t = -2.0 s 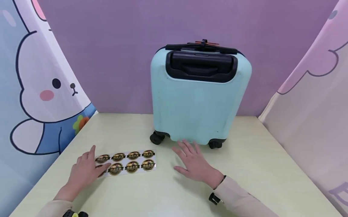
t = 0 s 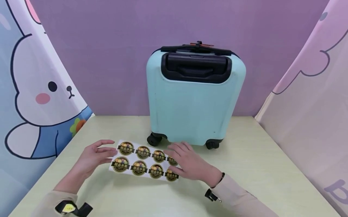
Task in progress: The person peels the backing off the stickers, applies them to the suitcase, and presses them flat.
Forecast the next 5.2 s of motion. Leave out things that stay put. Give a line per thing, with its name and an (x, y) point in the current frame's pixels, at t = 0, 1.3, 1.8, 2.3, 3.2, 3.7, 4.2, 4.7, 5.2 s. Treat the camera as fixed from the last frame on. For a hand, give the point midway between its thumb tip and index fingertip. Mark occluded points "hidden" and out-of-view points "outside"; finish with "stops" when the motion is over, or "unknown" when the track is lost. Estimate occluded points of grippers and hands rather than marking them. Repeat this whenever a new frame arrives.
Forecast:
white sheet of round gold stickers: (147, 162) (173, 164) (170, 160) (169, 160) (170, 160) (177, 160) (185, 161) (187, 160) (188, 160)
round gold and black sticker: (126, 148) (162, 147) (169, 146) (168, 147) (169, 148) (171, 146) (172, 144) (174, 145) (176, 143)
left hand: (115, 147) (152, 146) (160, 148) stops
right hand: (165, 160) (166, 144) (166, 151) (166, 152) (170, 152) (171, 152) (174, 149) (177, 146) (180, 144)

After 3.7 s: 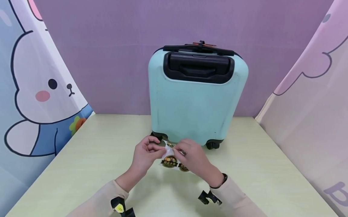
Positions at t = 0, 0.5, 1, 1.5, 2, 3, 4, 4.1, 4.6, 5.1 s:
white sheet of round gold stickers: (177, 160) (185, 162) (187, 161) (188, 160) (188, 162) (187, 162) (186, 164) (186, 164) (185, 167) (184, 167)
round gold and black sticker: (172, 146) (173, 144) (175, 145) (177, 143) (179, 143) (186, 141) (187, 144) (187, 145) (184, 149) (187, 144)
left hand: (161, 147) (161, 148) (160, 149) (160, 149) (159, 149) (156, 148) (154, 153) (154, 154) (153, 157) (151, 156)
right hand: (172, 152) (175, 149) (178, 146) (181, 144) (184, 142) (191, 139) (192, 143) (192, 143) (189, 147) (192, 143)

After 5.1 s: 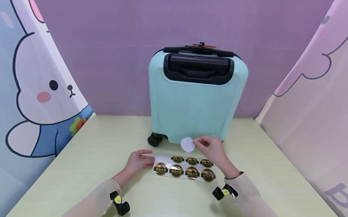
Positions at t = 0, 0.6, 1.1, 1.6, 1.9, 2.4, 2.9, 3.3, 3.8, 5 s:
round gold and black sticker: (188, 145) (192, 136) (190, 133) (186, 133) (184, 134) (181, 139) (180, 140) (180, 141) (181, 142) (178, 141)
left hand: (151, 156) (145, 147) (153, 143) (165, 143) (168, 141) (174, 143) (174, 145) (173, 145) stops
right hand: (192, 144) (197, 136) (194, 134) (190, 135) (187, 138) (183, 144) (181, 147) (181, 149) (182, 151) (190, 137)

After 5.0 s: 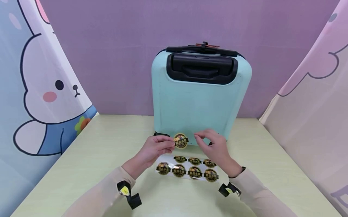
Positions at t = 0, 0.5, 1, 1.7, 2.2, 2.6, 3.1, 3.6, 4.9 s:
round gold and black sticker: (181, 141) (182, 141) (183, 142) (182, 142) (182, 140) (182, 137) (182, 132) (182, 123) (183, 102)
left hand: (173, 144) (175, 144) (175, 144) (174, 142) (174, 139) (174, 137) (173, 131) (174, 123) (173, 102)
right hand: (193, 137) (191, 137) (190, 140) (189, 141) (189, 140) (189, 138) (188, 132) (189, 122) (190, 102)

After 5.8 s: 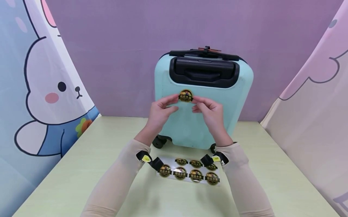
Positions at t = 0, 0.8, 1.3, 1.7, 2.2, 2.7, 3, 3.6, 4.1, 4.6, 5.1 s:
left hand: (177, 101) (177, 100) (176, 100) (175, 99) (172, 99) (169, 96) (168, 97) (166, 100) (165, 103) (166, 109) (167, 119)
right hand: (195, 100) (193, 101) (194, 100) (194, 102) (198, 99) (194, 93) (191, 90) (181, 94) (183, 100) (190, 108) (190, 120)

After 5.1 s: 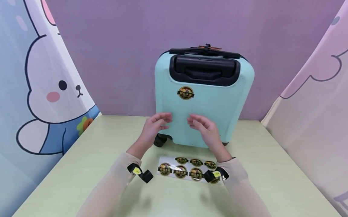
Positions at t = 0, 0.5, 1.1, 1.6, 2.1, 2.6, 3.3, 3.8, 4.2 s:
white sheet of round gold stickers: (189, 168) (189, 168) (189, 168) (189, 168) (189, 168) (189, 169) (192, 165) (194, 160) (194, 158)
left hand: (167, 118) (166, 129) (162, 142) (157, 153) (155, 160) (157, 164) (160, 160) (165, 158) (168, 154)
right hand: (190, 118) (190, 130) (186, 142) (182, 151) (180, 158) (178, 163) (175, 164) stops

